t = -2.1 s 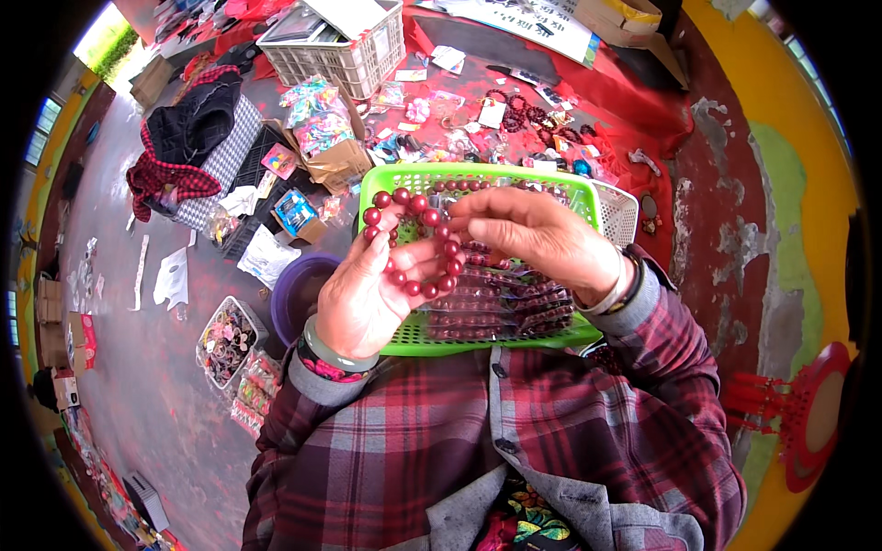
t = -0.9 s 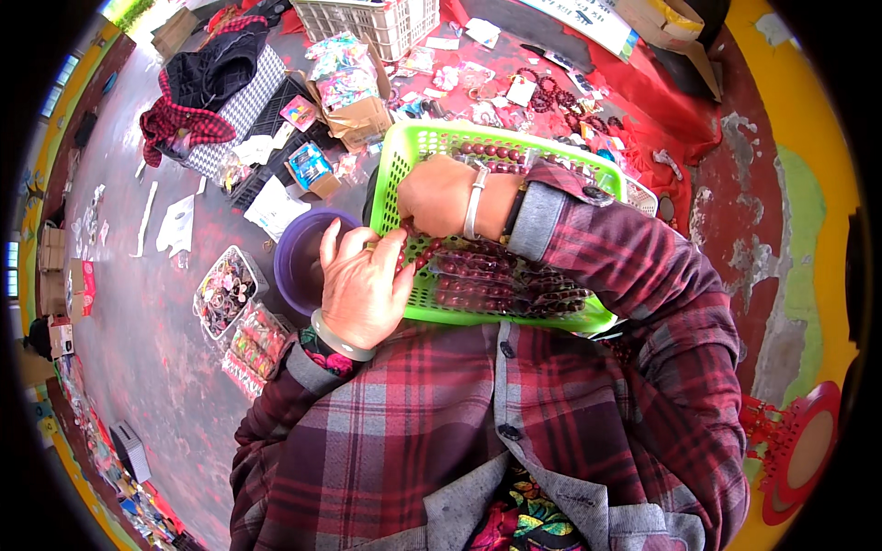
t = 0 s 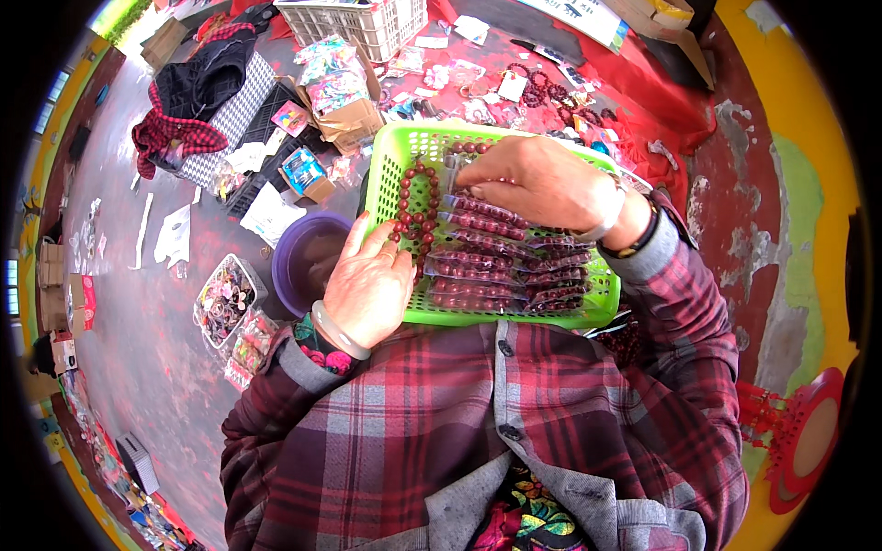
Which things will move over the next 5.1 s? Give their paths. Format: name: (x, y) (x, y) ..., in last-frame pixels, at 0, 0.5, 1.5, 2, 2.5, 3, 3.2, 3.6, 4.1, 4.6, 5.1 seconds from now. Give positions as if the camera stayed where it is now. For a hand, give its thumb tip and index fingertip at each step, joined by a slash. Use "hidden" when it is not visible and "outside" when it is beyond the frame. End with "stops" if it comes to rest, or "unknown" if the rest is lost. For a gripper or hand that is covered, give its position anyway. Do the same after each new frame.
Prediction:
dark red bead bracelet: hidden hidden hidden (634, 359) (587, 209) (443, 211) (386, 160) (415, 190) (412, 195) (417, 203) (406, 176)
left hand: (408, 273)/(405, 256) (408, 268)/(407, 252) (410, 252)/(416, 241) (406, 247)/(409, 237) (409, 208)/(443, 199) (387, 201)/(407, 176) (331, 162)/(343, 139) (410, 217)/(404, 187) (415, 222)/(413, 201) (412, 230)/(412, 222) (389, 184)/(385, 179)
right hand: (484, 192)/(465, 179) (677, 203)/(665, 189) (610, 367)/(615, 361) (639, 360)/(639, 360) (619, 207)/(594, 179) (435, 165)/(408, 160) (417, 148)/(395, 137) (419, 146)/(409, 136) (422, 162)/(415, 160) (437, 191)/(429, 183) (421, 144)/(407, 134)

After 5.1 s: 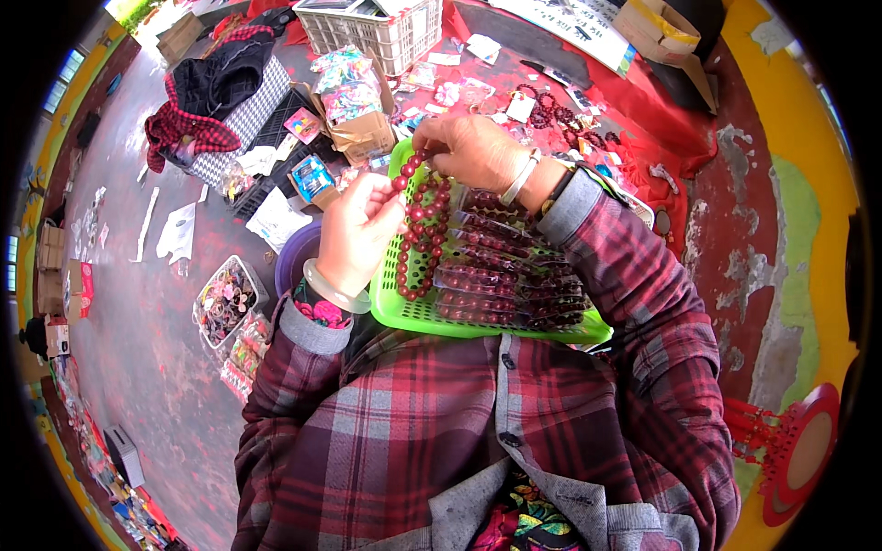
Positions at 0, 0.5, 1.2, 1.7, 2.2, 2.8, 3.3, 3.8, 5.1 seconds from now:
dark red bead bracelet: (420, 190) (429, 212) (422, 217) (422, 215) (422, 219) (420, 227) (433, 206) stops
left hand: (404, 197)/(400, 192) (411, 225)/(415, 204) (410, 230)/(410, 231) (410, 235)/(412, 235) (405, 241)/(413, 223) (401, 276)/(402, 275) (414, 290)/(405, 282) (418, 301)/(410, 287) (421, 281)/(435, 252)
right hand: (435, 160)/(422, 150) (450, 170)/(438, 161) (442, 224)/(445, 211) (445, 213)/(444, 204) (429, 239)/(438, 216) (432, 218)/(433, 212) (462, 209)/(469, 204) (517, 232)/(516, 223) (603, 261)/(598, 252)

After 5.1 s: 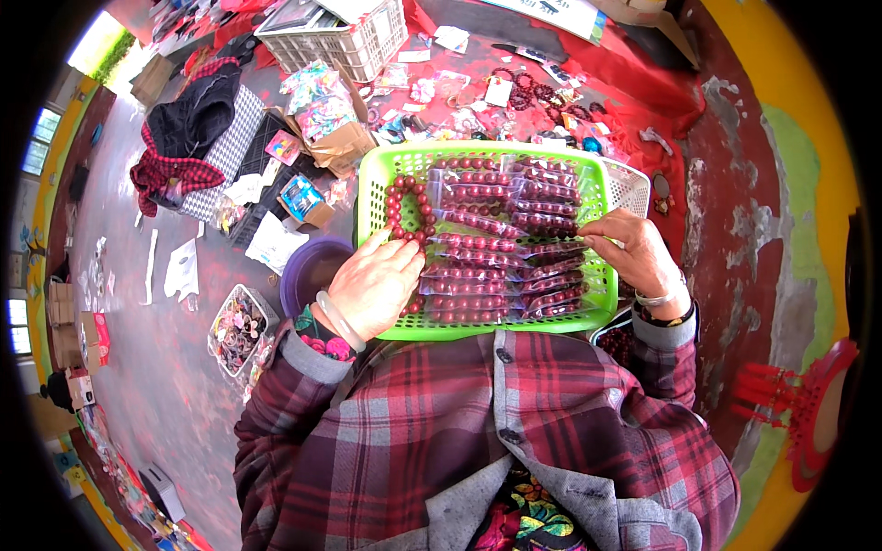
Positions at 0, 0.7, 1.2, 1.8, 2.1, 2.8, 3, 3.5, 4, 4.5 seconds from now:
dark red bead bracelet: hidden hidden hidden (647, 341) (671, 345) (511, 161) (395, 165) (388, 189) (407, 198) (405, 203)
dark maroon bead bracelet: hidden hidden hidden (648, 341) (672, 344) (524, 171) (452, 167) (521, 173) (514, 194) (512, 204)
left hand: (411, 287)/(420, 257) (387, 306)/(399, 267) (350, 230)/(355, 221) (348, 235)/(353, 227) (348, 232)/(353, 223) (453, 210)/(448, 150) (395, 174)/(383, 127) (377, 181)/(383, 169) (398, 191)/(396, 154) (377, 179)/(377, 157)
right hand: (592, 240)/(587, 231) (639, 353)/(638, 351) (631, 343)/(645, 342) (650, 350)/(654, 350) (683, 342)/(685, 340) (558, 149)/(529, 148) (430, 153)/(416, 148) (538, 146)/(513, 146) (526, 163)/(499, 168) (522, 173)/(497, 181)

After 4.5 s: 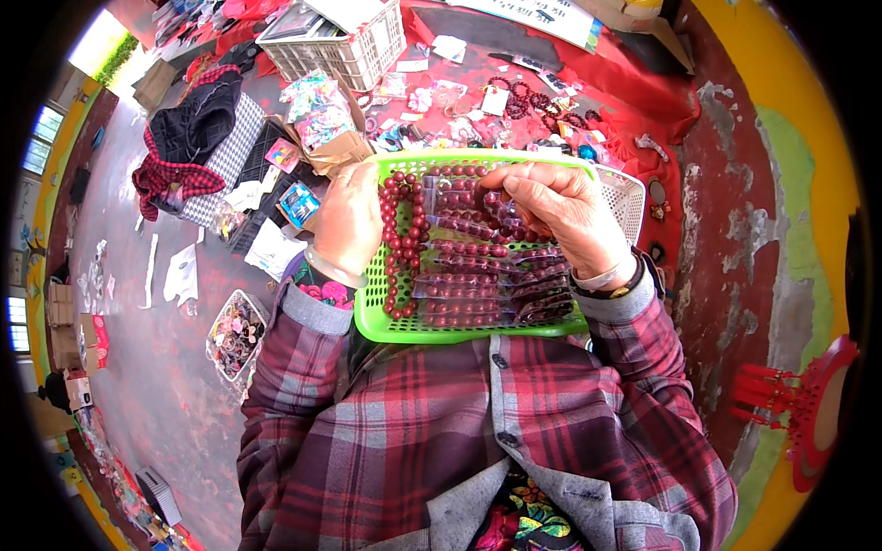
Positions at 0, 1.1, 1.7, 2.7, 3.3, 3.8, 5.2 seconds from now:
dark maroon bead bracelet: (503, 209) (390, 265) (393, 276) (402, 278) stops
left hand: (374, 186)/(375, 165) (368, 252)/(372, 236) (373, 259)/(378, 238) (392, 276)/(384, 276) (386, 306)/(375, 294) (376, 302)/(378, 285) (389, 304)/(401, 286)
right hand: (512, 179)/(489, 188) (406, 260)/(399, 238) (404, 259)/(408, 251) (421, 264)/(419, 253) (421, 262)/(413, 251) (424, 261)/(423, 246) (421, 254)/(405, 238)

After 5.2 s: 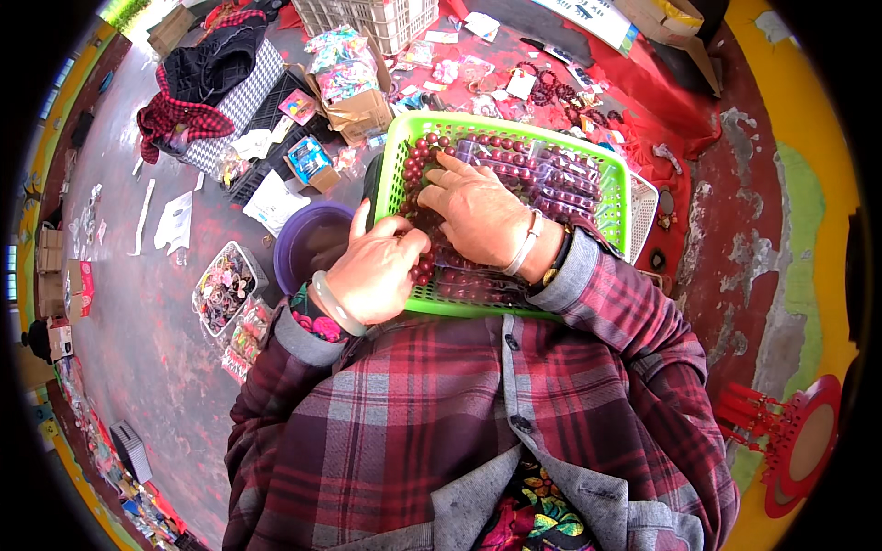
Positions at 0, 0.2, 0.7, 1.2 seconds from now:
left hand: (404, 269)/(419, 252) (387, 278)/(409, 267) (402, 261)/(402, 239) (405, 262)/(409, 240)

